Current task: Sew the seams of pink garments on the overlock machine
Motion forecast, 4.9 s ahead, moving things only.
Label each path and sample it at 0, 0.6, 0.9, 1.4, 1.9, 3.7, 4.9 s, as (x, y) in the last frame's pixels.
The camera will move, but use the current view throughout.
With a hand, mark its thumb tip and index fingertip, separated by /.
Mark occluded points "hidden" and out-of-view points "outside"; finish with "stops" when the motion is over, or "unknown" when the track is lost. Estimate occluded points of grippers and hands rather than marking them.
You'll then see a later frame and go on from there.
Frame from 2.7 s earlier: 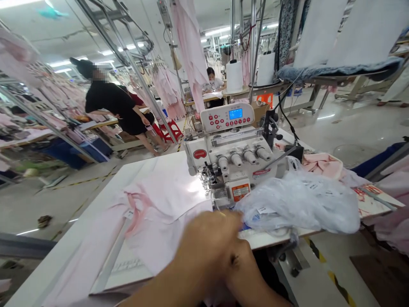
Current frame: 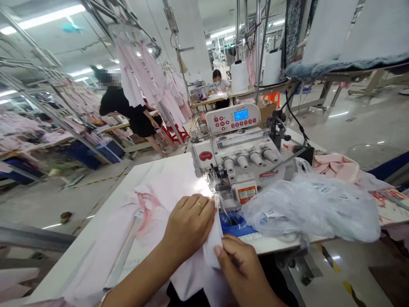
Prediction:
pale pink garment with pink collar: (160, 213) (162, 227) (161, 235) (172, 219) (159, 193) (119, 267) (148, 283)
left hand: (213, 206)/(214, 201) (156, 228)/(158, 228) (159, 218)/(158, 213) (146, 163)/(144, 168) (148, 137)/(153, 133) (133, 200)/(138, 198) (150, 286)/(151, 269)
right hand: (218, 246)/(229, 266) (208, 244)/(212, 263) (206, 239)/(211, 255) (212, 245)/(212, 262) (208, 243)/(209, 262) outside outside

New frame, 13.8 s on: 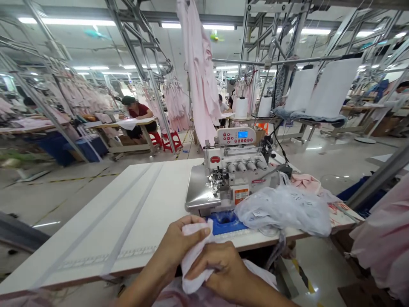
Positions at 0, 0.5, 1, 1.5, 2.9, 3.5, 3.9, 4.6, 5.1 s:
pale pink garment with pink collar: (201, 277) (184, 288) (163, 300) (141, 304) (144, 249) (188, 254) (202, 263) (197, 235) (196, 224)
left hand: (209, 226)/(203, 229) (184, 222)/(183, 221) (165, 233)/(161, 234) (161, 245)/(161, 248) (152, 160)/(154, 156) (200, 191)/(202, 194) (219, 210)/(219, 195) (185, 191)/(181, 199) (190, 154)/(185, 161)
right hand: (194, 271)/(187, 285) (187, 255)/(184, 253) (159, 260)/(152, 266) (153, 248)/(145, 256) (168, 250)/(165, 251) (195, 247)/(209, 265) (212, 261)/(210, 282) (212, 236)/(212, 256) (213, 237)/(216, 256)

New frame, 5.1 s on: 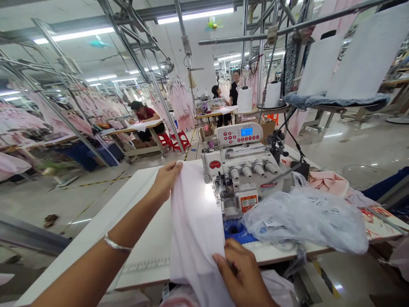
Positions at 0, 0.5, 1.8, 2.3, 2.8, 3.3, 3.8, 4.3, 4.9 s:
pale pink garment with pink collar: (197, 243) (200, 250) (199, 249) (199, 256) (197, 218) (206, 255) stops
right hand: (217, 258)/(221, 282) (219, 266)/(216, 274) (221, 231)/(231, 250) (213, 266)/(229, 266) (225, 271)/(234, 278) (219, 227)/(216, 227) (219, 239)/(228, 204) (221, 243)/(222, 221) (221, 239)/(227, 252)

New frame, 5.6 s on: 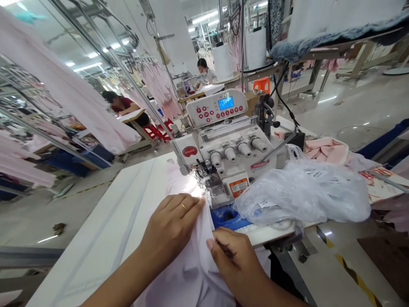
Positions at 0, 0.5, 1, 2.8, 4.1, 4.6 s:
pale pink garment with pink collar: (185, 264) (177, 261) (153, 261) (146, 233) (136, 277) (148, 270)
left hand: (197, 210)/(205, 201) (191, 200)/(199, 195) (131, 223)/(134, 220) (135, 163)/(127, 167) outside outside
right hand: (211, 242)/(224, 261) (203, 241)/(212, 255) (202, 257)/(215, 268) (200, 252)/(198, 255) outside/(205, 306) outside

